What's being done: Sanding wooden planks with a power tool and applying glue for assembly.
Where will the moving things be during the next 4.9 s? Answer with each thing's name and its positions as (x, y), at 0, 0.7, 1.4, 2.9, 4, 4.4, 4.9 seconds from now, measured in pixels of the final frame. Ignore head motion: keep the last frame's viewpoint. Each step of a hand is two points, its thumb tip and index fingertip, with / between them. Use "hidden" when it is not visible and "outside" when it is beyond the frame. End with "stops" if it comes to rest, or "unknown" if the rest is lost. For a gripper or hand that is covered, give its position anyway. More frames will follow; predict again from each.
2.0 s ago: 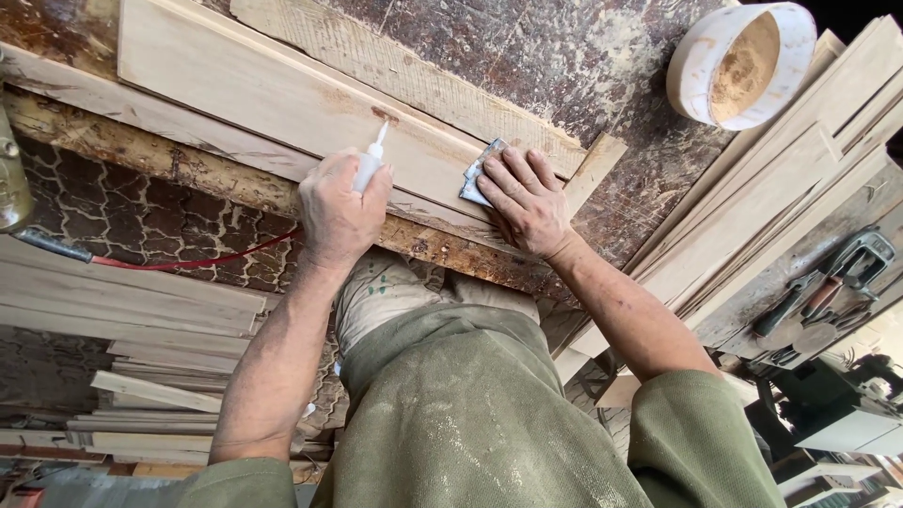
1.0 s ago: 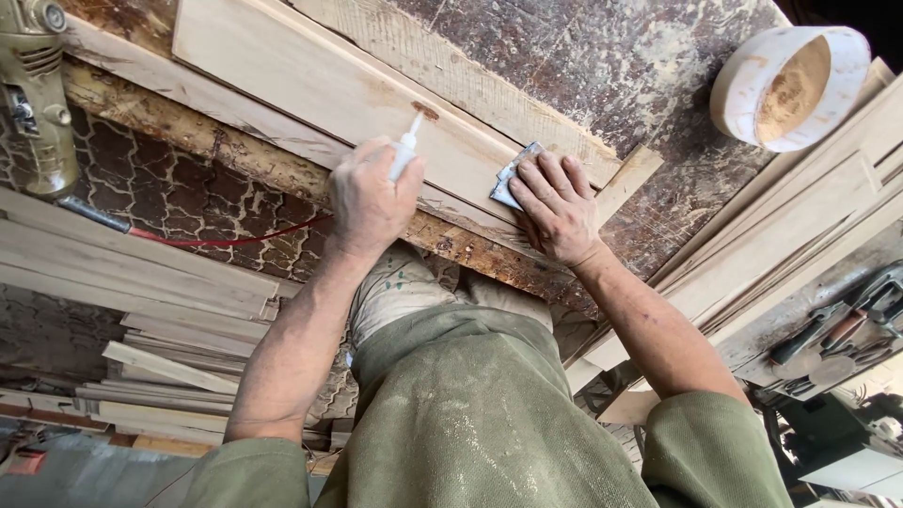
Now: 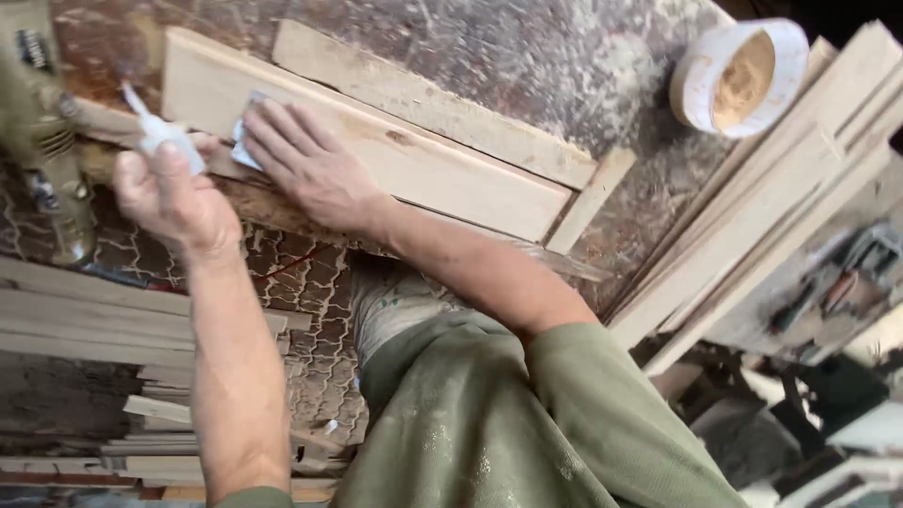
small white glue bottle: (165, 138) (202, 97) (695, 83) (721, 99) stops
folded blue sandpaper: (257, 134) (336, 111) (679, 197) (677, 157) stops
power sander with yellow disc: (42, 127) (42, 127) (42, 127) (42, 153) (317, 272) (185, 224) (129, 159)
left hand: (178, 137)/(174, 155) (215, 107)/(204, 101) (735, 132)/(759, 97) (30, 248)/(77, 156) (347, 373)/(307, 348) (245, 337)/(207, 307) (182, 237)/(137, 210)
right hand: (298, 171)/(251, 135) (372, 137)/(329, 108) (640, 213)/(661, 205) (316, 244)/(347, 178) (295, 365)/(313, 307) (121, 298)/(162, 233) (57, 193)/(107, 163)

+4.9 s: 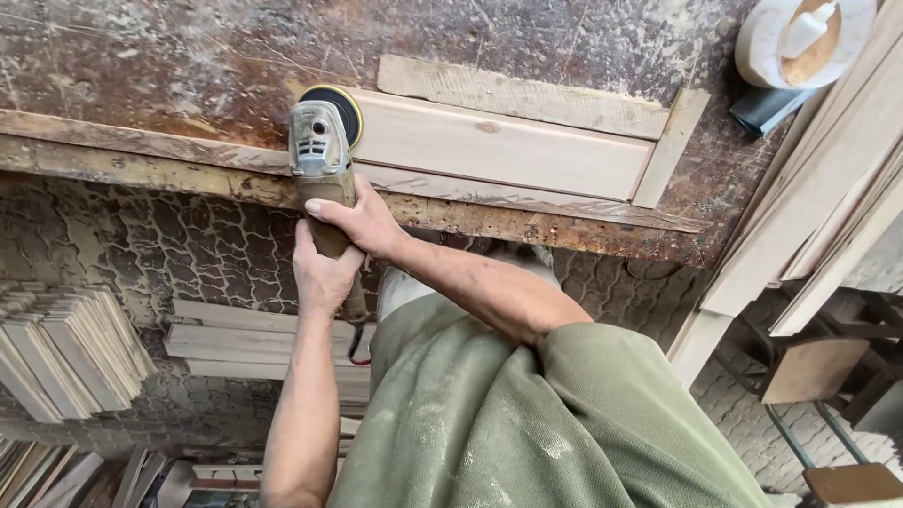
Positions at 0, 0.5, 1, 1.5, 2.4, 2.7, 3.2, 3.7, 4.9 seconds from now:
power sander with yellow disc: (326, 190) (346, 190) (487, 215) (542, 217) (564, 210) (418, 200) (643, 235) (400, 218) (493, 226)
left hand: (359, 239)/(331, 224) (359, 221)/(310, 193) (472, 241)/(430, 204) (513, 243)/(468, 204) (540, 243)/(508, 194) (403, 212)/(359, 185) (607, 267)/(588, 227) (397, 227)/(346, 201) (470, 248)/(430, 217)
right hand: (298, 209)/(316, 194) (326, 214)/(337, 198) (549, 225)/(569, 194) (606, 238)/(633, 192) (649, 186)/(704, 158) (645, 175)/(702, 145) (667, 161)/(695, 141) (653, 164)/(710, 135) (685, 148)/(748, 125)

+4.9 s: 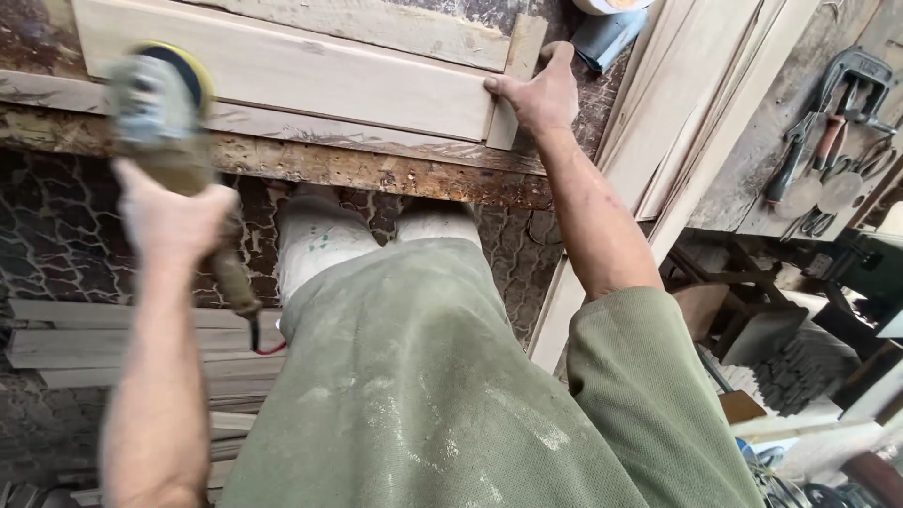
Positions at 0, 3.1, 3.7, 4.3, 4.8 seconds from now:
power sander with yellow disc: (176, 155) hidden (181, 289) (40, 264) outside
pinkish wooden plank with a chipped edge: (734, 120) (767, 79) (750, 42) (222, 52) (255, 76)
left hand: (217, 197)/(151, 158) (166, 247)/(165, 247) (200, 277)/(174, 288) (94, 265)/(40, 253) (31, 150)/outside
right hand: (488, 80)/(546, 52) (658, 188)/(723, 184) (621, 235)/(691, 148) (386, 132)/(369, 50) (457, 163)/(457, 127)

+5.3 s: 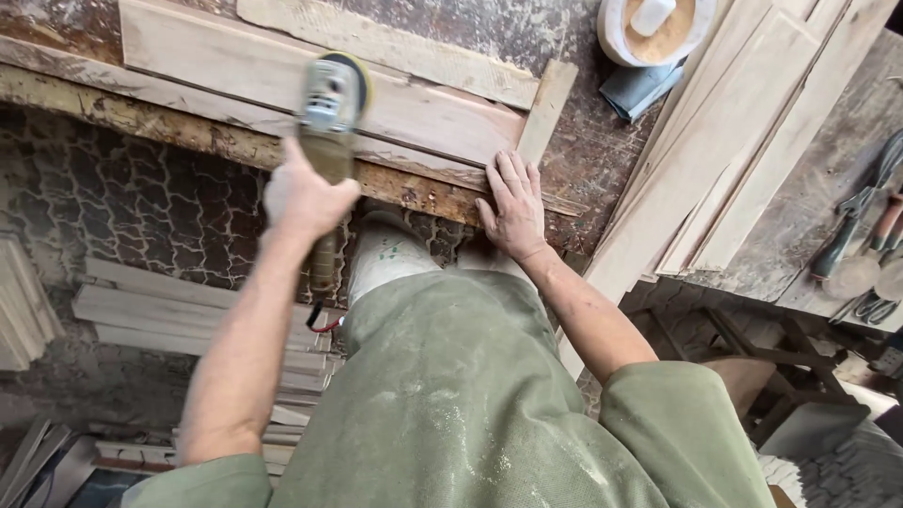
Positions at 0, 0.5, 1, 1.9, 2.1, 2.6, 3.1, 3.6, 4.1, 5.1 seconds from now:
small white glue bottle: (653, 14) (653, 14) (653, 14) (653, 14) (646, 2) (644, 63) (472, 231) (361, 183) (356, 179) (343, 178)
power sander with yellow disc: (327, 152) (388, 178) outside (102, 147) (56, 161) hidden hidden hidden hidden hidden
left hand: (347, 186)/(303, 151) (414, 214)/(370, 177) outside (86, 66)/(101, 94) (119, 95)/(78, 84) (455, 194)/(428, 170) (468, 237)/(464, 220) (374, 182)/(359, 178) (367, 176)/(352, 166) (354, 171)/(336, 161)
right hand: (476, 199)/(487, 164) (387, 299)/(378, 255) (139, 346)/(120, 324) (561, 137)/(582, 119) (653, 9)/outside (628, 55)/(631, 97) (514, 200)/(511, 216) outside (482, 81)/(488, 91) (381, 198)/(383, 135)

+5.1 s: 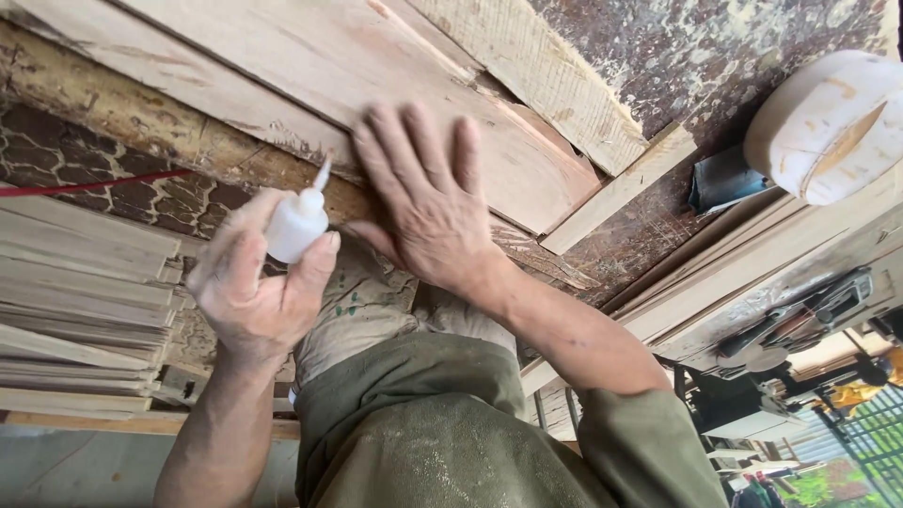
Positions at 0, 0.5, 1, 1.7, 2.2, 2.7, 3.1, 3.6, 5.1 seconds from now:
small white glue bottle: (298, 223) (373, 220) (380, 220) (468, 196) (467, 186) (314, 185) (221, 143) (240, 22) outside
folded blue sandpaper: (728, 181) (728, 181) (728, 181) (728, 181) (728, 181) (728, 181) (720, 184) (683, 214) (436, 119)
left hand: (326, 230)/(292, 201) (386, 230)/(359, 230) (396, 223)/(360, 241) (466, 195)/(446, 218) (465, 187)/(444, 218) (325, 183)/(320, 199) (233, 140)/(225, 192) (233, 25)/(171, 12) outside
right hand: (342, 231)/(370, 135) (472, 265)/(524, 199) (545, 265)/(579, 230) (823, 114)/(820, 108) (849, 130)/(836, 136) (504, 179)/(502, 175) (679, 222)/(710, 188) (600, 253)/(667, 221) (431, 176)/(393, 115)

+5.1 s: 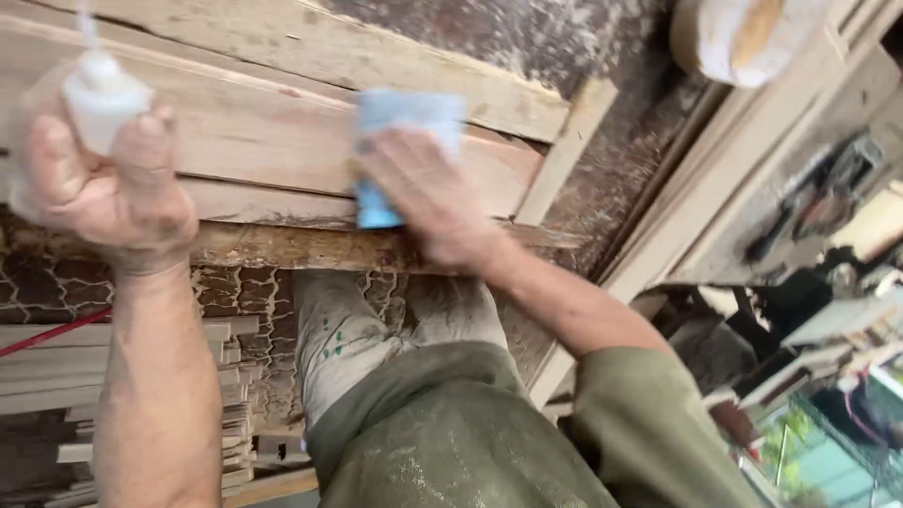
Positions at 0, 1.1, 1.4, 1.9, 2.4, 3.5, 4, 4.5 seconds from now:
small white glue bottle: (106, 99) (339, 185) (425, 202) (412, 203) (433, 210) (366, 245) (355, 246) (362, 241)
folded blue sandpaper: (406, 148) (562, 170) (575, 174) (580, 172) (582, 171) (585, 164) stops
left hand: (142, 106)/(122, 84) (353, 186)/(336, 176) (441, 205)/(421, 211) (436, 210)/(416, 219) (452, 212)/(436, 223) (384, 247)/(366, 261) (369, 247)/(358, 264) (384, 244)/(366, 258)
right hand: (419, 194)/(371, 157) (531, 208)/(527, 173) (551, 213)/(550, 175) (554, 212)/(553, 176) (555, 211)/(555, 177) (554, 206)/(552, 171) stops

